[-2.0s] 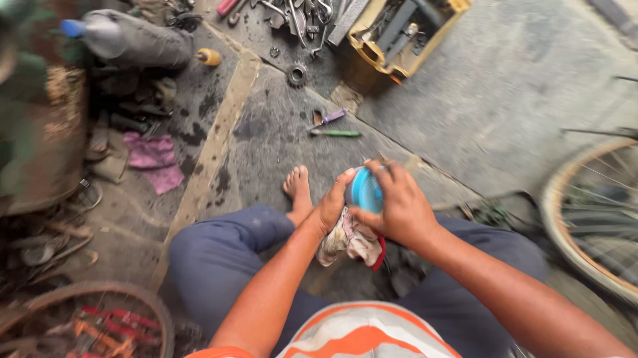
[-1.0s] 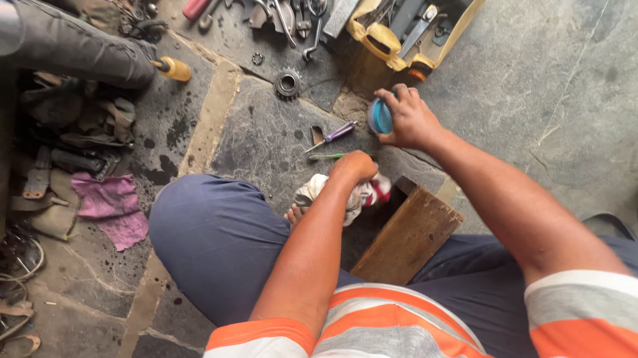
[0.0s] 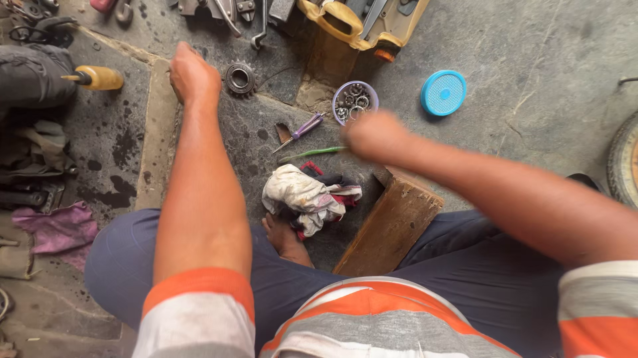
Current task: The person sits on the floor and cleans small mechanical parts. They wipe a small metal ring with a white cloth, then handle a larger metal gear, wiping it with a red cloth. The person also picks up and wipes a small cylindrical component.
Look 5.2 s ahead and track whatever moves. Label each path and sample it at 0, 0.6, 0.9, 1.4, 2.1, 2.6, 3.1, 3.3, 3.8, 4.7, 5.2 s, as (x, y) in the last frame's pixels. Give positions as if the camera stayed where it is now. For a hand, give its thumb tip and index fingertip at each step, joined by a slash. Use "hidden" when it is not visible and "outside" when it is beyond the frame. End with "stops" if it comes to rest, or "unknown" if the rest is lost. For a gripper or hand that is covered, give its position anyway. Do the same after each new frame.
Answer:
white cloth with red trim: (308, 198) (312, 202) (305, 221) (291, 272) (301, 263) (293, 264) (287, 231) (286, 233) (299, 225) (298, 237) (309, 245)
dark ball bearing cage ring: hidden (310, 175) (288, 255) (308, 276) (320, 278) (305, 269) (314, 237) (315, 241) (302, 237) (302, 242) (289, 255)
left hand: (197, 61)/(197, 58) (305, 182)/(303, 156) (288, 260)/(276, 258) (309, 275)/(305, 273) (318, 275)/(312, 279) (304, 265)/(305, 273) (313, 241)/(306, 225) (310, 238)/(306, 222) (298, 233)/(298, 219) (296, 243)/(275, 188) (286, 250)/(288, 240)
right hand: (353, 145)/(357, 138) (321, 171)/(323, 153) (336, 201)/(331, 191) (322, 243)/(332, 233) (330, 236)/(336, 223) (338, 233)/(341, 221) (326, 231)/(337, 220) (324, 230)/(334, 220) (341, 202)/(347, 196) (341, 223)/(337, 216) (376, 163)/(374, 154)

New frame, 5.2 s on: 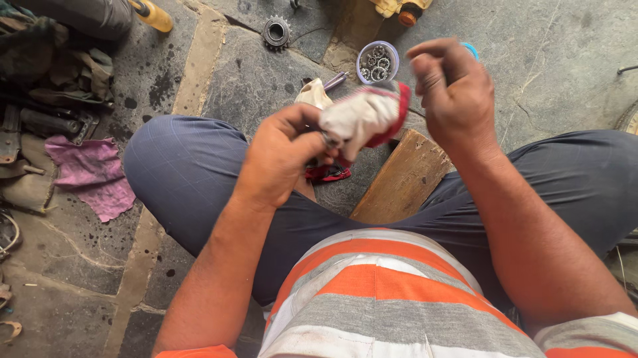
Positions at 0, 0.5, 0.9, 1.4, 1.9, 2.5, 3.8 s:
white cloth with red trim: (354, 119) (336, 99) (343, 127) (376, 111) (373, 119) (364, 119) (373, 103)
dark ball bearing cage ring: (330, 140) (307, 130) (305, 127) (328, 125) (348, 130) (342, 130) (339, 140)
left hand: (327, 137)/(330, 129) (308, 128)/(309, 115) (305, 121)/(309, 108) (326, 128)/(330, 100) (346, 138)/(334, 121) (348, 136)/(338, 122) (339, 137)/(336, 126)
right hand: (417, 58)/(414, 57) (374, 108)/(367, 93) (364, 134)/(344, 128) (376, 108)/(357, 95) (371, 136)/(354, 104) (374, 129)/(353, 113) (388, 110)/(373, 83)

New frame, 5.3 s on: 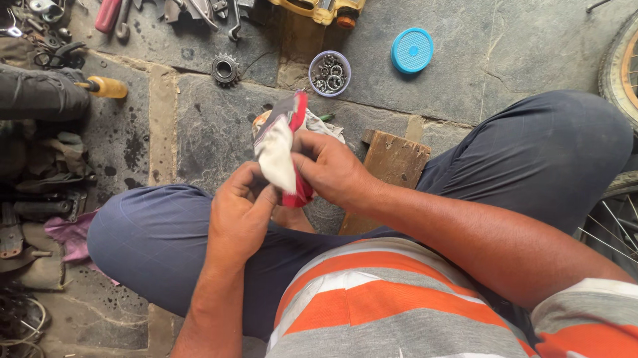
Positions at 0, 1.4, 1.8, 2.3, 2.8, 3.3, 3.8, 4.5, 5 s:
white cloth with red trim: (286, 149) (292, 173) stops
dark ball bearing cage ring: hidden (290, 59) (291, 62) (297, 67) (302, 67) (293, 60) (286, 58) (288, 53) (290, 52)
smaller ball bearing cage ring: hidden hidden (324, 57) (312, 69) (317, 66) (311, 60) hidden hidden hidden
left hand: (281, 183)/(283, 174) (275, 49)/(291, 38) (282, 67)/(293, 43) (285, 76)/(300, 48) (295, 76)/(306, 49) (287, 71)/(298, 43) (282, 54)/(282, 42) (282, 49)/(283, 37) (283, 48)/(286, 36)
right hand: (287, 159)/(287, 161) (325, 84)/(327, 79) (328, 53)/(323, 51) (324, 77)/(312, 56) (321, 60)/(320, 59) (327, 54)/(313, 46) (343, 90)/(334, 84) (338, 85)/(342, 75) (339, 90)/(333, 71)

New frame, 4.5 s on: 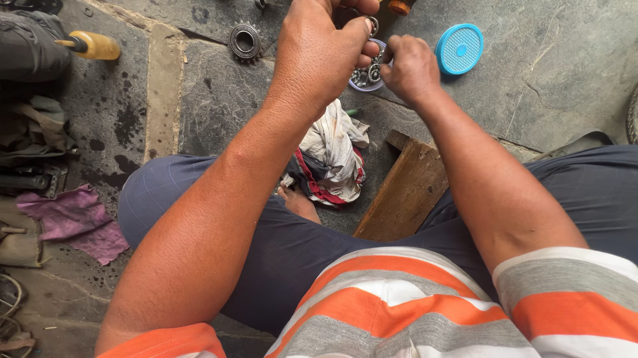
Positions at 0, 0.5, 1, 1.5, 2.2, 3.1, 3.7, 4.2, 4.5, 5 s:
dark ball bearing cage ring: (370, 26) (372, 25) (373, 28) (368, 42) (386, 51) (389, 47) (392, 44) (379, 41) (377, 36) (393, 48)
smaller ball bearing cage ring: hidden hidden hidden hidden (403, 61) (411, 56) (421, 53) hidden hidden hidden
shiny ball bearing cage ring: hidden hidden hidden hidden (435, 46) (400, 54) (390, 53) (380, 50) (377, 45) (395, 50)
left hand: (365, 19)/(368, 5) (367, 18)/(372, 5) (366, 19)/(372, 5) (360, 38)/(369, 28) (393, 50)/(403, 41) (377, 11)/(418, 28) (375, 16)/(408, 29) (364, 54)/(395, 21) (371, 45)/(394, 18) (384, 51)/(409, 22)
right hand: (382, 68)/(390, 57) (382, 73)/(380, 52) (388, 62)/(383, 50) (386, 62)/(388, 53) (438, 47)/(445, 40) (394, 74)/(409, 39) (413, 69)/(419, 28) (410, 64)/(421, 28) (404, 63)/(417, 38) (395, 71)/(414, 45)

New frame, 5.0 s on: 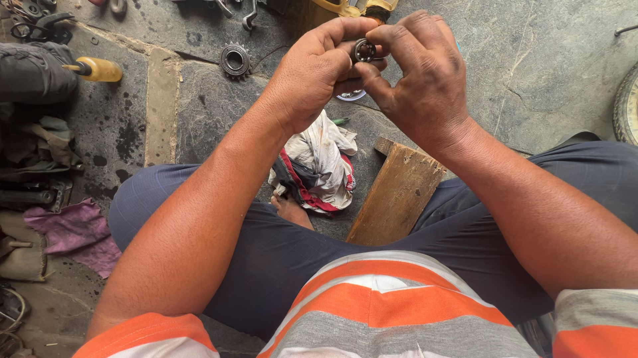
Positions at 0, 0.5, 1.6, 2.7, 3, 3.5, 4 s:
dark ball bearing cage ring: (363, 50) (367, 52) (369, 35) (376, 34) (365, 46) stops
shiny ball bearing cage ring: (365, 52) (368, 54) (376, 35) (377, 36) (368, 47) stops
left hand: (356, 53)/(376, 27) (360, 50)/(373, 24) (365, 46)/(361, 22) (342, 35)/(350, 30) (358, 42)/(359, 44) stops
right hand: (367, 69)/(378, 45) (378, 63)/(384, 48) (378, 55)/(376, 22) (377, 52)/(386, 35) (368, 62)/(369, 40) (369, 61)/(368, 38) (366, 58)/(367, 31)

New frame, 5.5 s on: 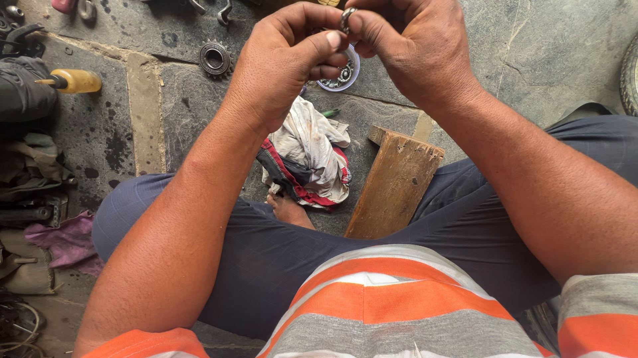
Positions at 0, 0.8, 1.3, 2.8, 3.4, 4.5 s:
dark ball bearing cage ring: (345, 23) (316, 34) (324, 32) (321, 26) (327, 31) (341, 38)
left hand: (333, 35)/(342, 24) (297, 9)/(329, 8) (295, 6)/(333, 8) outside (303, 18)/(331, 0) (336, 37)/(335, 33)
right hand: (357, 20)/(352, 14) (347, 43)/(342, 13) (346, 48)/(343, 16) (386, 27)/outside (350, 41)/(350, 10) (352, 31)/(353, 34)

